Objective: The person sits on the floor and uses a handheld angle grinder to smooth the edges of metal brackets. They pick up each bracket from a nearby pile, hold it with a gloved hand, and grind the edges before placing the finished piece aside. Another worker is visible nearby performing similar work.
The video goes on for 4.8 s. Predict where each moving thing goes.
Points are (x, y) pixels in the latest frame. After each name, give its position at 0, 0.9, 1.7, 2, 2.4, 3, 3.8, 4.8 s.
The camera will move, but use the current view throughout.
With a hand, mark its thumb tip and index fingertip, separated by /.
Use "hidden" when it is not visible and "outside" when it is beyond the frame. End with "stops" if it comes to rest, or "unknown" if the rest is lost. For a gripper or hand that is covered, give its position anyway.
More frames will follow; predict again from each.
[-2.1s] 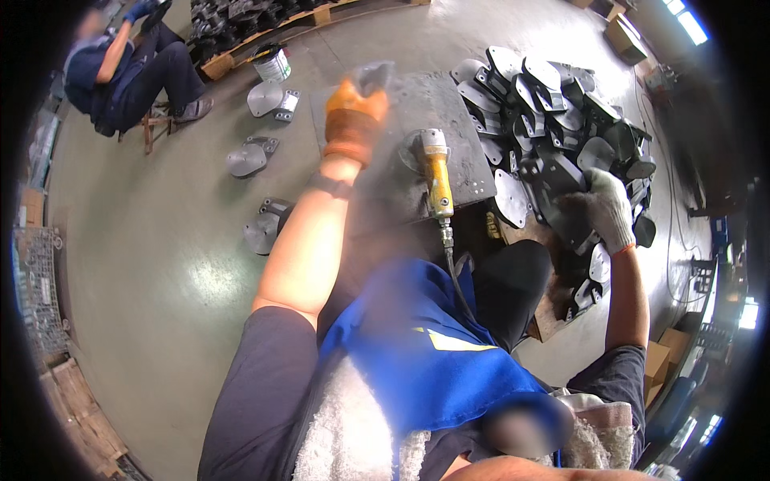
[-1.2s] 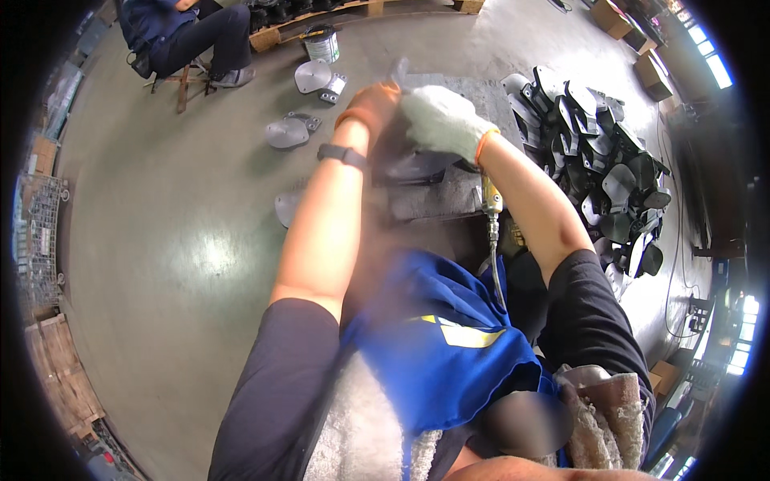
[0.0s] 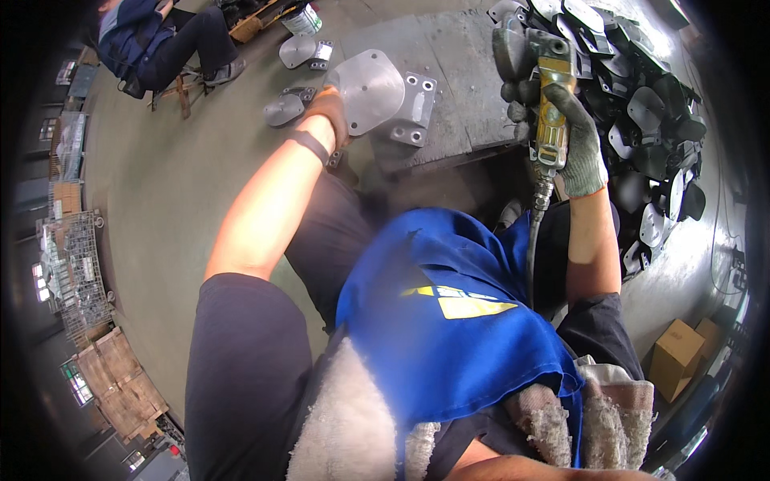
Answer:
yellow angle grinder: (552, 106) (445, 163) (422, 155) (431, 160) (428, 133) (426, 116) (432, 148) (434, 128)
left hand: (336, 83)/(351, 88) (337, 59)/(329, 72) (336, 62)/(331, 73) (340, 57)/(334, 72) (336, 64)/(332, 75) (335, 63)/(333, 76) (336, 62)/(330, 76) (358, 69)/(347, 78)
right hand: (551, 94)/(523, 84) (433, 197)/(438, 182) (409, 187)/(422, 178) (419, 196)/(429, 187) (415, 161)/(423, 163) (417, 140)/(424, 146) (415, 178)/(428, 174) (422, 156)/(432, 160)

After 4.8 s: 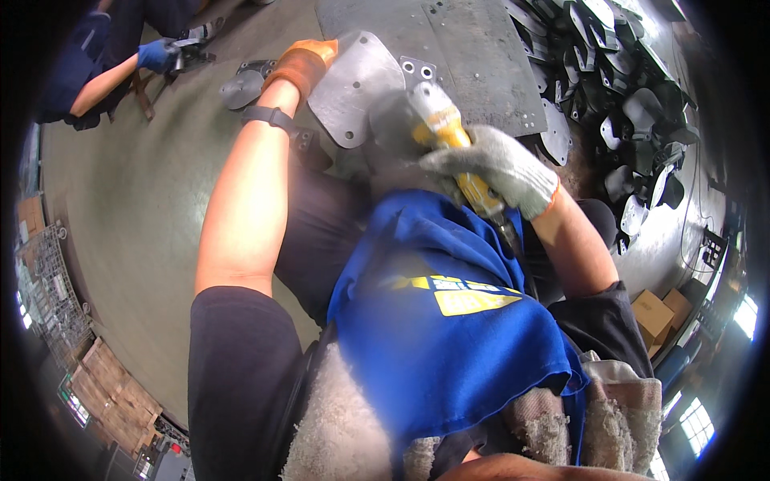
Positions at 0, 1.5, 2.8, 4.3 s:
yellow angle grinder: (451, 142) (444, 193) (449, 202) (486, 179)
metal bracket with rounded plate: (365, 88) (368, 112) (369, 111) (354, 92)
left hand: (334, 43)/(317, 53) (311, 96)/(309, 100) (304, 95)/(302, 84) (312, 39)/(304, 42)
right hand: (430, 169)/(437, 168) (423, 198)/(438, 211) (431, 209)/(435, 215) (467, 201)/(467, 190)

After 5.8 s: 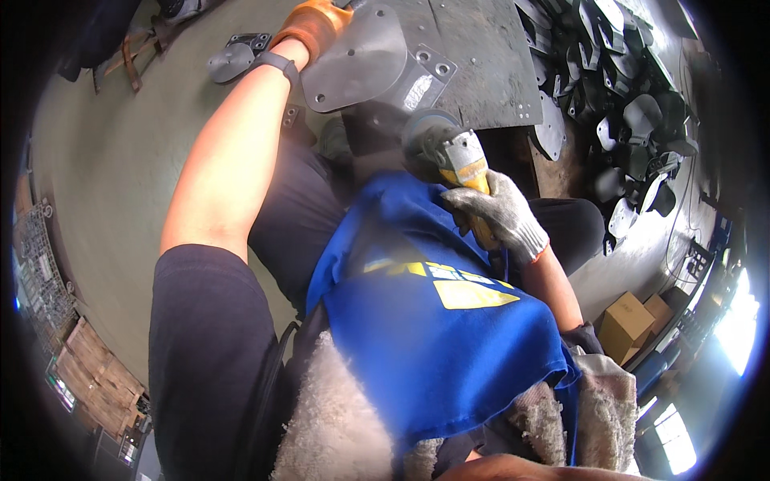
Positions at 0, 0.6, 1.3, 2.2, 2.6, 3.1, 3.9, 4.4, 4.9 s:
yellow angle grinder: (469, 178) (465, 174) (472, 163) (492, 144) (488, 150) (485, 156) (471, 172) (469, 173) (461, 171)
metal bracket with rounded plate: (369, 67) (365, 70) (362, 70) (363, 71) (360, 71) (358, 70) (353, 69) (362, 67) (359, 68)
left hand: (332, 13)/(319, 14) (340, 13)/(325, 11) (339, 14)/(327, 13) (341, 13)/(329, 12) (338, 13)/(325, 13) (336, 12)/(324, 11) (311, 11)/(306, 13) (320, 10)/(317, 10) (318, 13)/(313, 12)
right hand: (447, 200)/(448, 188) (441, 188)/(447, 181) (448, 177)/(454, 174) (469, 160)/(466, 148) (466, 156)/(465, 158) (461, 162)/(459, 164) (448, 186)/(452, 184) (445, 188)/(449, 181) (435, 191)/(442, 181)

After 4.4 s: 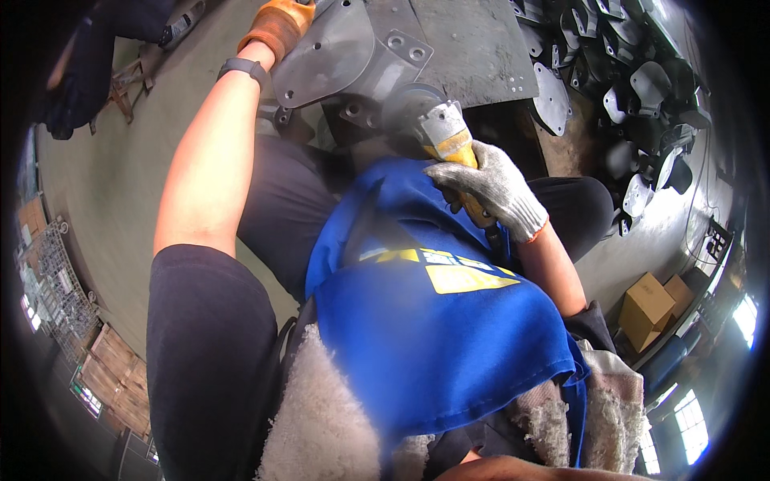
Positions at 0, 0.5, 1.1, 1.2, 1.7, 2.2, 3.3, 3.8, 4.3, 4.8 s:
yellow angle grinder: (454, 154) (445, 153) (447, 146) (454, 149) (455, 155) (452, 157) (484, 138) (453, 147) (509, 134) (503, 100)
metal bracket with rounded plate: (344, 59) (342, 60) (341, 59) (341, 59) (339, 60) (336, 63) (338, 59) (335, 61) (339, 56) (306, 59)
left hand: (291, 10)/(289, 10) (290, 13)/(286, 13) (287, 12)/(283, 13) (288, 12)/(284, 13) (287, 13)/(284, 12) (282, 13)/(279, 14) (305, 7)/(293, 7) (302, 9)/(293, 9) (310, 8)/(296, 9) (266, 29)/(267, 22)
right hand: (427, 173)/(436, 164) (417, 177)/(428, 165) (419, 169)/(430, 162) (425, 167)/(434, 162) (430, 173)/(442, 170) (422, 177)/(435, 172) (458, 153)/(459, 150) (425, 162)/(437, 165) (488, 132)/(482, 130) (488, 87)/(480, 85)

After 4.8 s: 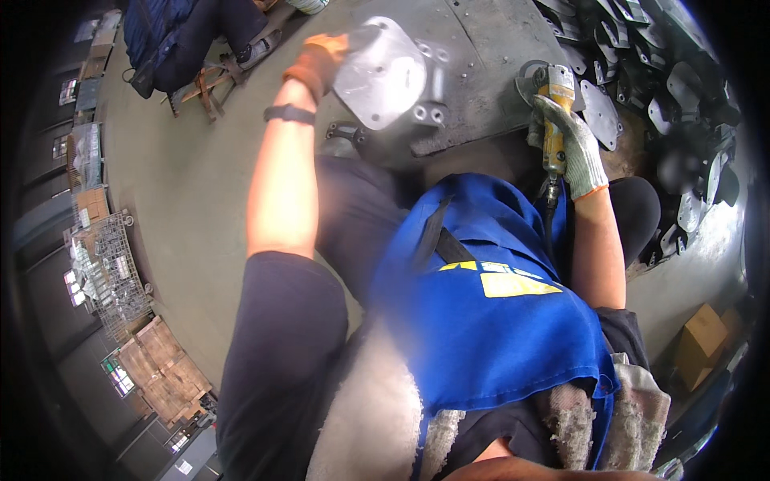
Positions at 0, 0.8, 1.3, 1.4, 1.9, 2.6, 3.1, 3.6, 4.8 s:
yellow angle grinder: (556, 115) (543, 121) (534, 114) (534, 112) (652, 87) (668, 113) (709, 145) (705, 165) (526, 125)
metal bracket with rounded plate: (387, 77) (353, 68) (300, 48) stops
metal bracket with rounded plate: (600, 115) (600, 115) (600, 115) (600, 115) (600, 115) (600, 115) (587, 100) (557, 71) (430, 63)
left hand: (349, 51)/(350, 46) (312, 77)/(324, 81) (272, 72)/(279, 77) (274, 43)/(279, 42) (531, 71)/(514, 92) (544, 131)/(532, 131) (555, 92)/(549, 89) (533, 16)/(507, 18) (397, 36)/(386, 37)
right hand: (542, 103)/(536, 104) (519, 116)/(521, 129) (511, 111)/(516, 127) (514, 108)/(516, 124) (646, 75)/(622, 72) (669, 110)/(649, 124) (712, 137)/(695, 140) (716, 160)/(702, 130) (511, 145)/(514, 143)

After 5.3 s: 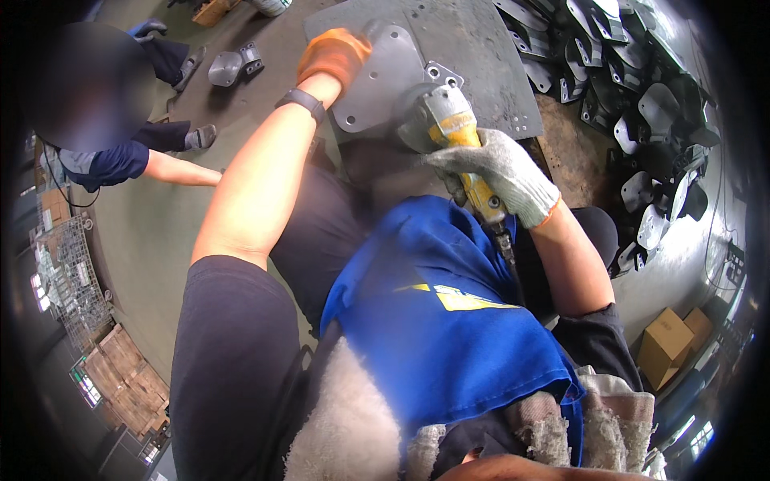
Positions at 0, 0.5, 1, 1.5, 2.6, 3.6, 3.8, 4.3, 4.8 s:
yellow angle grinder: (463, 144) (487, 179) (468, 171) (476, 169) (505, 143) (486, 152) (491, 145) (481, 148) (486, 159)
left hand: (356, 39)/(344, 50) (342, 40)/(336, 41) stops
right hand: (437, 159)/(450, 168) (464, 203)/(469, 196) (444, 200)/(456, 193) (453, 193)/(461, 182) (490, 155)/(481, 149) (461, 167)/(463, 163) (466, 163)/(464, 151) (459, 178)/(461, 166) (466, 176)/(470, 176)

